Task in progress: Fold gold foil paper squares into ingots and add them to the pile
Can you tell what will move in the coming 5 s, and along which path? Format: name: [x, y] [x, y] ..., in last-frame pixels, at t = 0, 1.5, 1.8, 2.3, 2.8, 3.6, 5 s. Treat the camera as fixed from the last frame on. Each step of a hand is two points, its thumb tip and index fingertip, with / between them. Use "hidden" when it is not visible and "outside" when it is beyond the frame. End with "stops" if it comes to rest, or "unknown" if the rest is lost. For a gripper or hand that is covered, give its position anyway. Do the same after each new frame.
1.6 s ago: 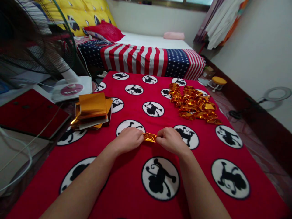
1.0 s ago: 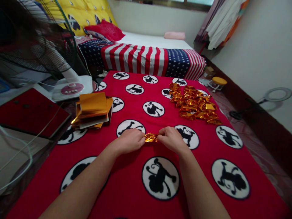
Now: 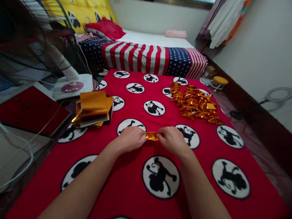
folded gold foil ingot: [152, 136] [151, 135] [150, 134] [150, 133] [151, 134] [150, 127] [149, 127]
left hand: [145, 135]/[141, 140] [146, 133]/[141, 141] [146, 135]/[141, 141] [146, 131]/[140, 138] [147, 134]/[142, 141] [144, 124]/[141, 133] [145, 123]/[140, 132]
right hand: [159, 134]/[159, 139] [157, 134]/[158, 140] [157, 133]/[158, 140] [157, 134]/[158, 140] [157, 132]/[158, 139] [157, 127]/[157, 135] [156, 127]/[158, 135]

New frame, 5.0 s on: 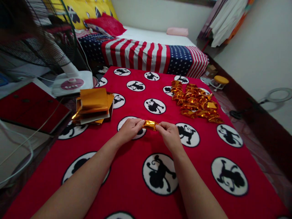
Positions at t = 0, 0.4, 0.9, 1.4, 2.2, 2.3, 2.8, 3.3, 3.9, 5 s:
left hand: [146, 121]/[141, 130] [145, 121]/[141, 129] [144, 120]/[142, 128] [144, 120]/[144, 116] [141, 119]/[143, 122] [141, 119]/[142, 122] [141, 120]/[143, 122] [143, 120]/[144, 121] [145, 122]/[144, 124] [146, 124]/[145, 128]
right hand: [157, 125]/[159, 133] [158, 123]/[156, 127] [160, 122]/[159, 122] [159, 123]/[157, 124] [158, 125]/[156, 126] stops

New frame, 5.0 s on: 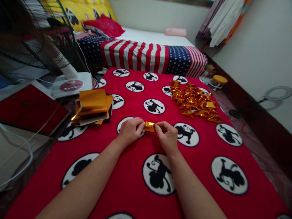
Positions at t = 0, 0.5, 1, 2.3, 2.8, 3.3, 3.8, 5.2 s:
folded gold foil ingot: [149, 127] [149, 127] [150, 124] [182, 113] [206, 118] stops
gold foil paper square: [93, 100] [93, 100] [93, 100] [93, 100] [93, 100] [93, 100] [93, 100] [96, 109]
left hand: [145, 124]/[144, 128] [145, 124]/[144, 129] [146, 122]/[141, 129] [144, 122]/[144, 126] [144, 122]/[144, 126] [145, 121]/[144, 125] [142, 119]/[142, 123] [95, 113]/[93, 113]
right hand: [157, 125]/[155, 127] [156, 126]/[155, 127] [157, 125]/[156, 129] [191, 115]/[190, 114] [215, 121]/[214, 119] [206, 123]/[211, 119] [157, 122]/[156, 119] [157, 123]/[155, 121]

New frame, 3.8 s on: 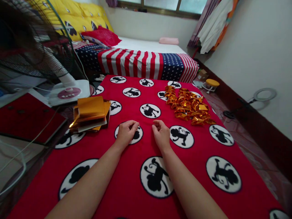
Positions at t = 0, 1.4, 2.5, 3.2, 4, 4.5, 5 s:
gold foil paper square: [91, 107] [94, 116] [98, 115] [150, 117] [144, 125] [145, 121] [145, 128]
left hand: [138, 124]/[139, 127] [92, 119]/[91, 120] [98, 117]/[91, 116] [146, 128]/[138, 125] [138, 126]/[139, 122] [133, 127]/[134, 120] [141, 129]/[141, 128]

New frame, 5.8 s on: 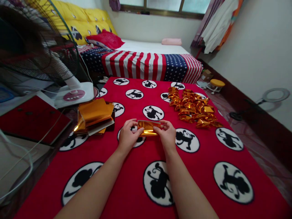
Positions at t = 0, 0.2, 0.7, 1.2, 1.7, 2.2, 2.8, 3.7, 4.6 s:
gold foil paper square: [148, 128] [147, 128] [146, 130] [146, 130] [146, 130] [146, 131] [146, 131] [144, 134] [142, 134]
left hand: [143, 128]/[139, 126] [143, 127]/[138, 120] [141, 126]/[140, 124] [141, 125]/[139, 125] [140, 125]/[139, 125] [140, 125]/[139, 125] [140, 126]/[139, 126] [137, 129]/[137, 129] [142, 134]/[141, 132]
right hand: [154, 126]/[159, 122] [154, 127]/[158, 122] [155, 125]/[155, 128] [154, 125]/[155, 130] [155, 125]/[155, 129] [155, 125]/[155, 129] [156, 125]/[156, 130] [153, 128]/[152, 132] [151, 131]/[150, 130]

